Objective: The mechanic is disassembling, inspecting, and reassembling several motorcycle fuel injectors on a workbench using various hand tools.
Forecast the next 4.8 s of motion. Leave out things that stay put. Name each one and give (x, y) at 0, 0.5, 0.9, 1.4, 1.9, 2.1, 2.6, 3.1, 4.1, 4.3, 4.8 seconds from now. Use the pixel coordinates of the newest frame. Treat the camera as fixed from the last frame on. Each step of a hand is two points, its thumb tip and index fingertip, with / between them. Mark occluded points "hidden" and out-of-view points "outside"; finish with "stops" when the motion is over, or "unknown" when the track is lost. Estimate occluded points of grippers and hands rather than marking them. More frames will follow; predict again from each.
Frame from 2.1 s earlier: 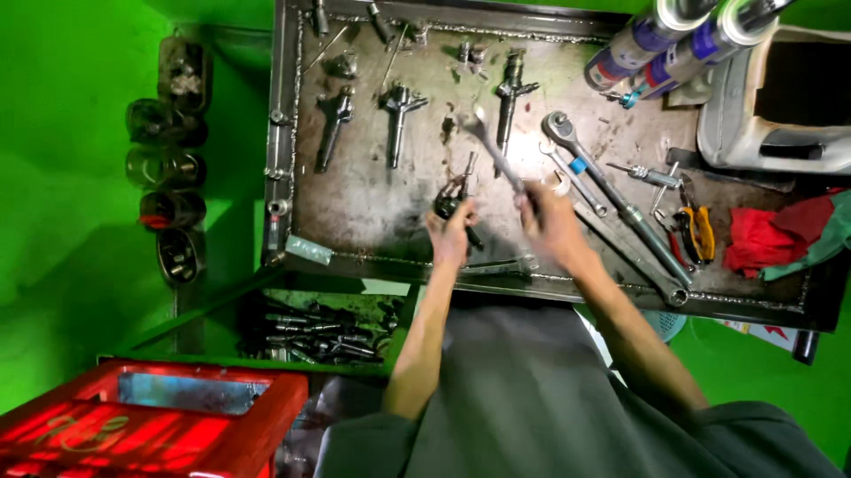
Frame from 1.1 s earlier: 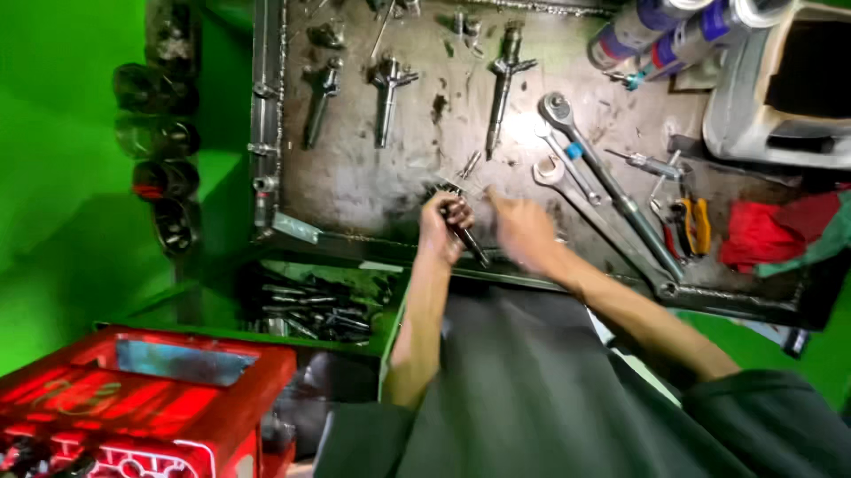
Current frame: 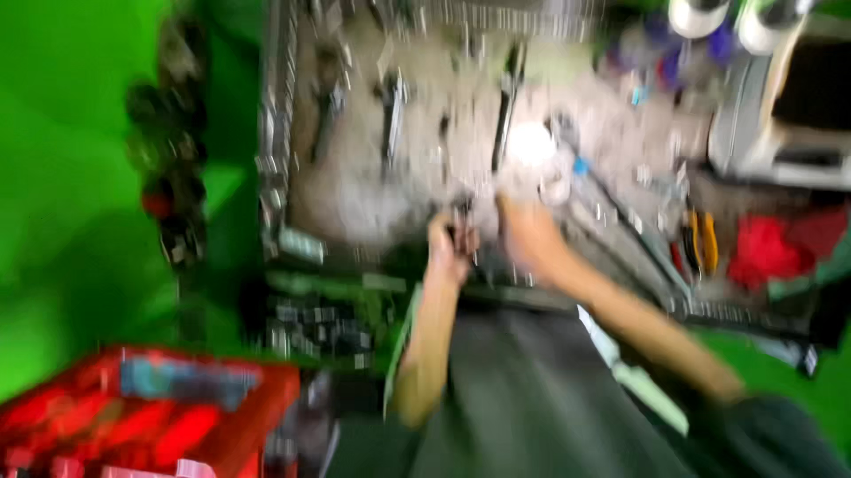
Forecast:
short black fuel injector: (464, 242) (467, 250) (461, 240) (433, 228) (453, 239) (460, 236) (479, 220) (488, 217) (494, 226) (502, 218) (503, 194)
medium silver combination wrench: (505, 223) (506, 225) (506, 215) (539, 210) (520, 214) stops
left hand: (462, 217)/(456, 233) (460, 216)/(454, 228) (452, 209)/(445, 220) (426, 211)/(424, 220) (430, 232)/(460, 191) (447, 231)/(472, 186) (464, 188)/(473, 211) (467, 201)/(466, 203) (482, 200)/(490, 204) (482, 203)/(490, 203) (499, 175)/(501, 174)
right hand: (509, 215)/(497, 199) (508, 227)/(493, 206) (507, 221)/(490, 199) (551, 233)/(547, 215) (471, 269)/(467, 253) (477, 255)/(477, 268) (512, 230)/(506, 223) (528, 229)/(518, 218) (524, 233)/(513, 234) (532, 222)/(521, 228) (535, 204)/(525, 207)

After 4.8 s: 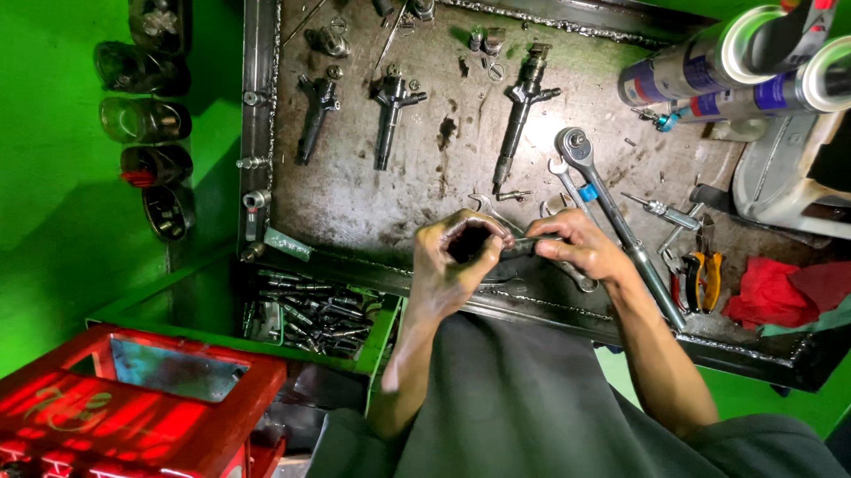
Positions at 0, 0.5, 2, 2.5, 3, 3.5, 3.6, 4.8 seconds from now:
short black fuel injector: (503, 246) (511, 243) (531, 252) (535, 253) (540, 253) (539, 256) (538, 256) (477, 206)
left hand: (498, 243)/(501, 242) (514, 223)/(520, 243) (557, 258)/(559, 251) (561, 264)/(562, 255) (563, 268)/(562, 261) (559, 268)/(561, 256) (561, 270)/(561, 257) (487, 224)/(486, 217)
right hand: (538, 250)/(527, 247) (535, 251)/(522, 245) (555, 245)/(536, 240) (552, 251)/(536, 242) (541, 259)/(533, 245) (543, 266)/(528, 249) (540, 265)/(527, 248) (491, 246)/(493, 252)

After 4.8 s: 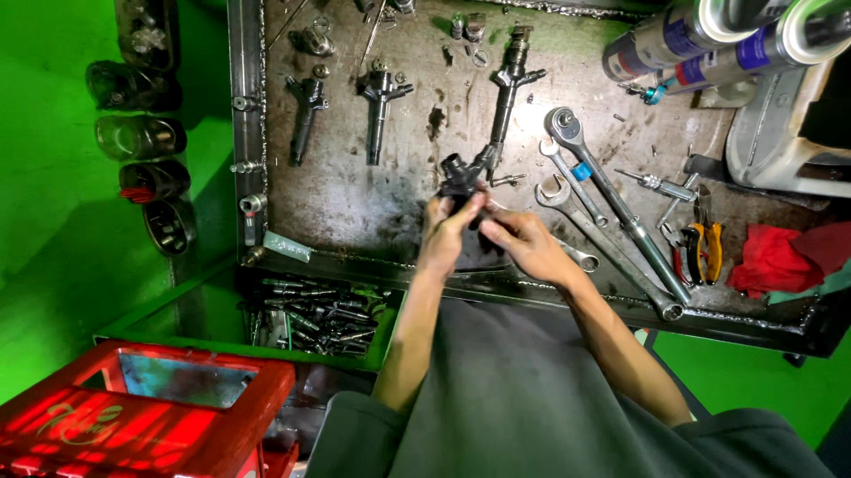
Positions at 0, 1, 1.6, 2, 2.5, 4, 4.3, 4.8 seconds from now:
short black fuel injector: (465, 189) (450, 122) stops
long fuel injector with metal top: (507, 98) (507, 98) (507, 93) (489, 163) (480, 226) (433, 245) (449, 232) (456, 236)
silver open-end wrench: hidden hidden hidden hidden (483, 296) (477, 282) (478, 263) (488, 276)
left hand: (477, 205)/(476, 200) (461, 138)/(448, 121) (449, 191)/(440, 180) (481, 190)/(472, 171) (438, 261)/(432, 243) (460, 266)/(450, 249) (465, 252)/(450, 237) (466, 251)/(442, 244)
right hand: (482, 228)/(486, 235) (514, 194)/(516, 191) (483, 151)/(507, 136) (488, 219)/(501, 210) (505, 232)/(515, 223) (509, 294)/(511, 285) (501, 272)/(500, 256) (543, 187)/(550, 178)

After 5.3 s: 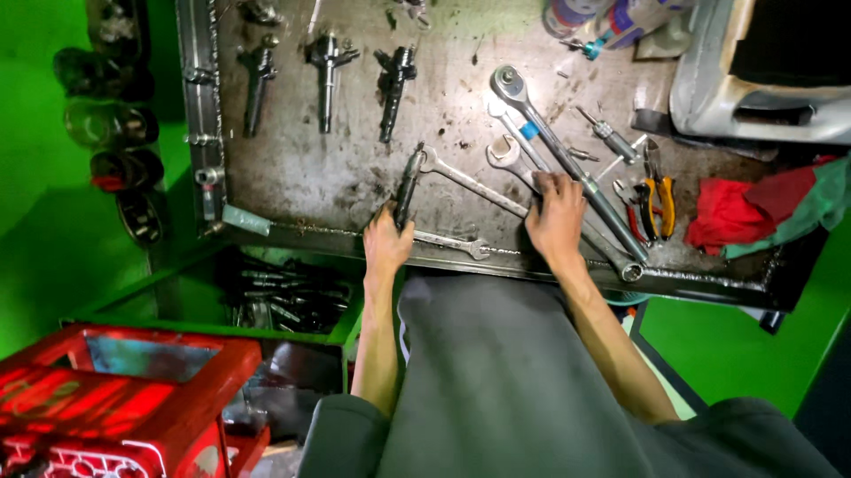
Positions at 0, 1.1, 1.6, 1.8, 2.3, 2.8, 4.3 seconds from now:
long fuel injector with metal top: (406, 197) (408, 195) (409, 197) (407, 194) (407, 191) (408, 188) (457, 208)
small silver combination wrench: (524, 143) (534, 171) (577, 176) (573, 148) (446, 154) (449, 152) (482, 158)
left hand: (410, 223)/(397, 207) (412, 213)/(400, 207) (415, 207)/(401, 194) (414, 208)/(400, 195) (416, 205)/(401, 191) (413, 204)/(400, 192) (459, 226)/(454, 217)
right hand: (533, 206)/(538, 180) (546, 194)/(557, 192) (574, 175)/(587, 174) (559, 156)/(578, 154) (439, 156)/(441, 143) (443, 162)/(450, 160) (460, 130)/(470, 167)

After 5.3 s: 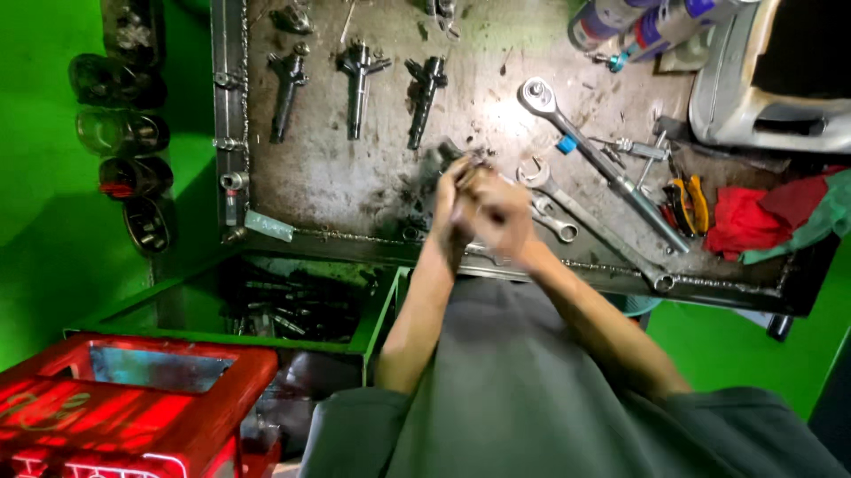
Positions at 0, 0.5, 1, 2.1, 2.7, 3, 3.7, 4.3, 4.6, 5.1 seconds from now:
long fuel injector with metal top: (468, 179) (434, 154) (451, 171) (435, 184) (434, 183) (439, 182) (437, 188) (437, 183) stops
silver open-end wrench: (479, 252) (452, 236) (484, 199) (477, 218) stops
large long combination wrench: (597, 226) (597, 226) (597, 226) (570, 238) (532, 222) (533, 225) (536, 210) (547, 211) (494, 219) (504, 203)
left hand: (473, 167)/(489, 156) (451, 167)/(441, 170) (467, 189)/(447, 155) (448, 209)/(420, 169) (451, 204)/(427, 166) (448, 202)/(427, 163) (448, 204)/(425, 171) (447, 206)/(419, 160) (445, 209)/(416, 158) (445, 200)/(425, 158)
right hand: (455, 207)/(473, 217) (474, 257)/(469, 233) (501, 233)/(499, 215) (521, 244)/(514, 230) (515, 220)/(507, 201) (508, 233)/(501, 209) (571, 250)/(542, 208) (607, 255)/(575, 212) (506, 240)/(515, 205) (502, 226)/(509, 189)

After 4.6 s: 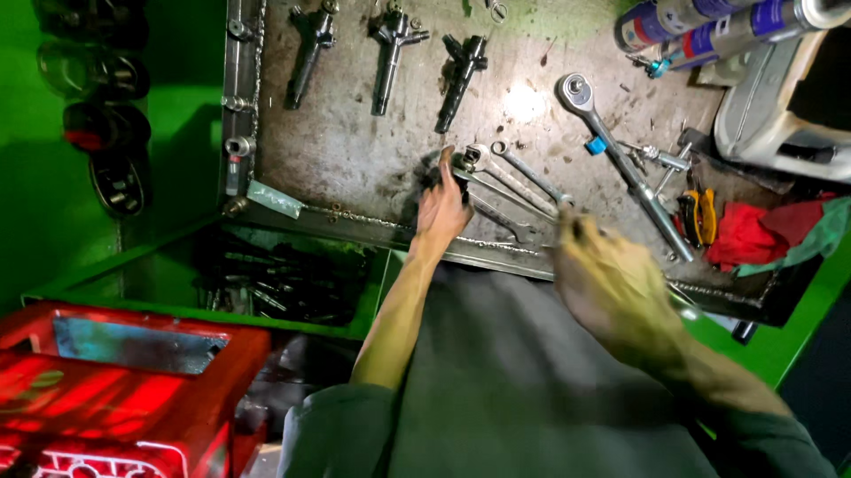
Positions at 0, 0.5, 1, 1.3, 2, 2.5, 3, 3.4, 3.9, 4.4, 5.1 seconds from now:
long fuel injector with metal top: (460, 175) (461, 169) (485, 171) (480, 198) (520, 160) (516, 162) (510, 152) (494, 126) (484, 124) (482, 134) (489, 144)
large long combination wrench: (572, 232) (551, 208) (627, 223) (623, 229) (632, 219) (630, 220) (631, 214) (634, 207) (635, 207) (640, 209) (623, 219)
left hand: (468, 204)/(447, 148) (469, 194)/(453, 149) (482, 213)/(508, 161) (518, 219)/(524, 198) (541, 181)/(528, 166) (529, 176)/(516, 167) (530, 154)/(538, 125) (531, 137)/(545, 116) (522, 129)/(539, 109) (512, 143)/(526, 122) (528, 154)/(503, 152)
right hand: (559, 249)/(565, 212) (530, 228)/(541, 191) (570, 196)/(577, 164) (542, 213)/(547, 200) (547, 177)/(559, 168) (548, 176)/(559, 161) (540, 178)/(553, 157) (533, 167)/(539, 155) (535, 162)/(538, 157) (529, 165)/(535, 160) (519, 161)/(522, 144)

